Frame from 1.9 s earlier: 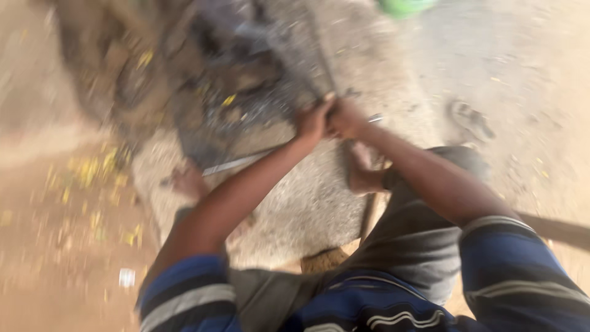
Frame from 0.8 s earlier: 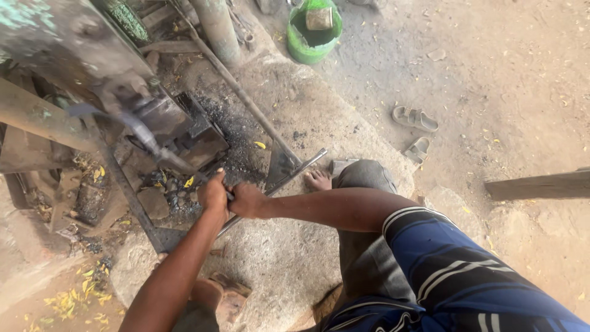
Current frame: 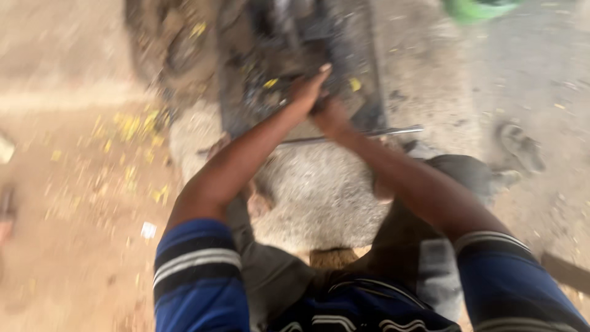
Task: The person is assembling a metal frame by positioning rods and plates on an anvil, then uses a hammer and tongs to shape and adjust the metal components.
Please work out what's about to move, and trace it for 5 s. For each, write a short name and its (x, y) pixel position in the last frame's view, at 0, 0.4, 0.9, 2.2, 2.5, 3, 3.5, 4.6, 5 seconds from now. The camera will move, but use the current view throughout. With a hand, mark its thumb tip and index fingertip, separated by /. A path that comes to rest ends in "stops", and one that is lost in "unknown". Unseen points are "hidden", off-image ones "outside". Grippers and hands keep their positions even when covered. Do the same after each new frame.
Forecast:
metal tongs: (302, 63) (311, 69) (316, 66) (316, 60) (314, 58) (313, 57) (312, 61) (305, 72) (302, 77)
left hand: (327, 68)/(324, 81) (327, 70)/(327, 90) (326, 70)/(327, 91) (327, 61)/(327, 82) (326, 57)/(323, 76) (323, 53)/(324, 75) (327, 62)/(323, 82) (318, 90)/(318, 97) (313, 98)/(316, 104)
right hand: (310, 109)/(317, 106) (319, 109)/(321, 116) (320, 106)/(319, 108) (327, 97)/(329, 101) (326, 95)/(328, 96) (325, 91)/(325, 93) (324, 102)/(325, 103) (310, 116)/(310, 114) (303, 120)/(306, 113)

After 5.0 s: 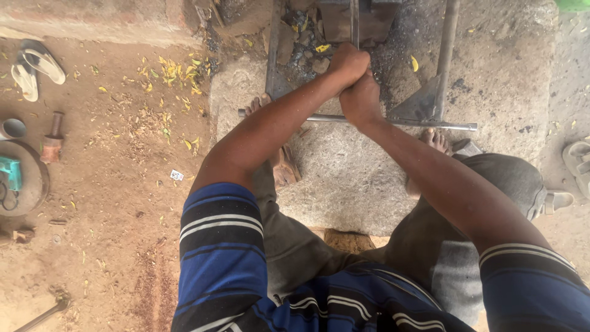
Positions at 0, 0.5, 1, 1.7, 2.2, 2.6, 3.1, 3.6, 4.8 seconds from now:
metal tongs: (355, 32) (350, 42) (346, 47) (342, 53) (337, 58) (338, 54) (352, 35) (361, 30) (375, 17)
left hand: (363, 59)/(366, 67) (359, 65)/(361, 76) (353, 70)/(354, 84) (347, 78)/(347, 80) (342, 87)/(342, 87) (342, 75)/(344, 82) (358, 56)/(359, 67) (371, 48)/(368, 57) (388, 32)/(385, 43)
right hand: (347, 85)/(352, 77) (341, 93)/(345, 88) (334, 98)/(335, 97) (327, 106)/(331, 100) (320, 112)/(328, 98) (323, 108)/(326, 97) (346, 87)/(349, 78) (359, 84)/(360, 78) (376, 78)/(380, 82)

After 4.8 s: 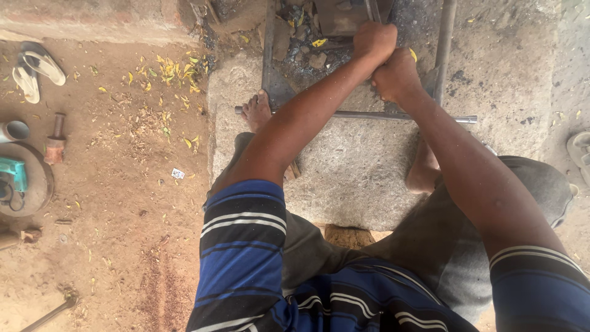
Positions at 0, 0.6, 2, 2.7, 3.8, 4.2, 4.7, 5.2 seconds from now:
metal tongs: (373, 13) (379, 7) hidden (351, 2) (326, 38) (318, 50) (313, 68) (329, 41)
left hand: (387, 28)/(384, 40) (395, 22)/(392, 32) outside/(386, 4) (367, 15)/(364, 24) (335, 62)/(333, 67) (326, 74)/(325, 78) (321, 94)/(323, 100) (340, 63)/(336, 65)
right hand: (376, 76)/(380, 81) (384, 71)/(385, 76) (382, 54)/(384, 60) (358, 71)/(360, 73) (326, 99)/(323, 95) (317, 110)/(316, 107) (305, 131)/(310, 120) (331, 101)/(329, 99)

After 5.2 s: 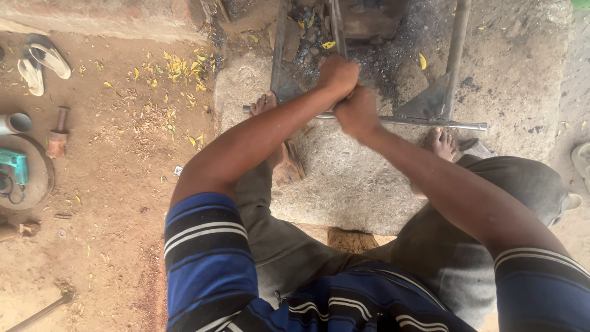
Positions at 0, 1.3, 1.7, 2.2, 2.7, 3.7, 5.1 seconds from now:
metal tongs: (340, 42) (340, 42) (338, 56) (354, 53) (362, 35) (375, 15) (374, 11)
left hand: (350, 64)/(346, 67) (348, 66)/(344, 69) (347, 83)/(345, 84) (361, 78)/(356, 80) (370, 57)/(370, 67) (387, 32)/(383, 43) (399, 45)/(392, 51)
right hand: (340, 103)/(339, 100) (341, 102)/(339, 99) (339, 118)/(339, 113) (347, 114)/(348, 107) (358, 93)/(357, 89) (375, 78)/(375, 80) (372, 90)/(373, 85)

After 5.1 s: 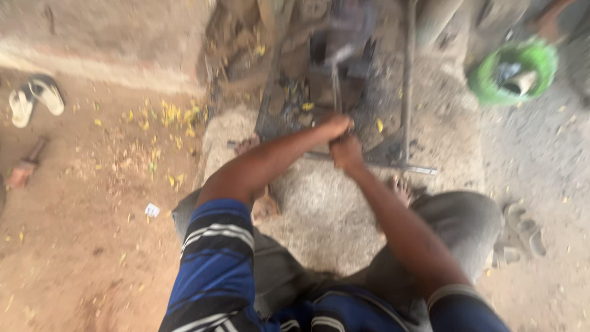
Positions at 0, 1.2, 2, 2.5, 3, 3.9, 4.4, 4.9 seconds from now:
metal tongs: (337, 100) (448, 90) (471, 80) (462, 93) (450, 98) (455, 98) stops
curved sickle blade: (348, 41) (455, 47) (447, 75) stops
left hand: (355, 122)/(350, 127) (284, 122)/(278, 118) (295, 125)/(287, 123) (291, 117)/(285, 116) (286, 116)/(278, 113) (286, 115)/(277, 113) (295, 114)/(286, 112) (297, 114)/(288, 112)
right hand: (337, 152)/(337, 149) (451, 114)/(450, 118) (468, 92)/(467, 92) (463, 96)/(454, 92) (464, 96)/(455, 96) (469, 97)/(460, 97) (476, 99)/(465, 100) (476, 97)/(466, 96)

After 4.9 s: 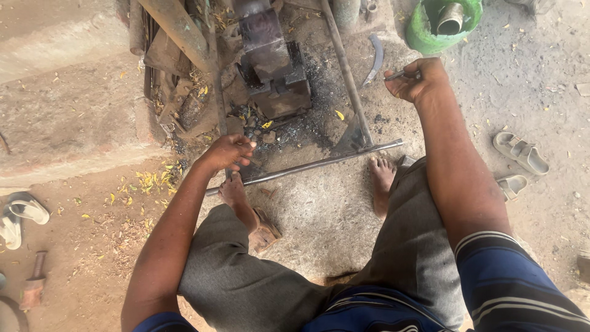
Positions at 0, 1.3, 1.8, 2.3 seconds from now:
left hand: (254, 144)/(248, 144) (253, 135)/(254, 136) (304, 215)/(311, 188) (281, 139)/(296, 136)

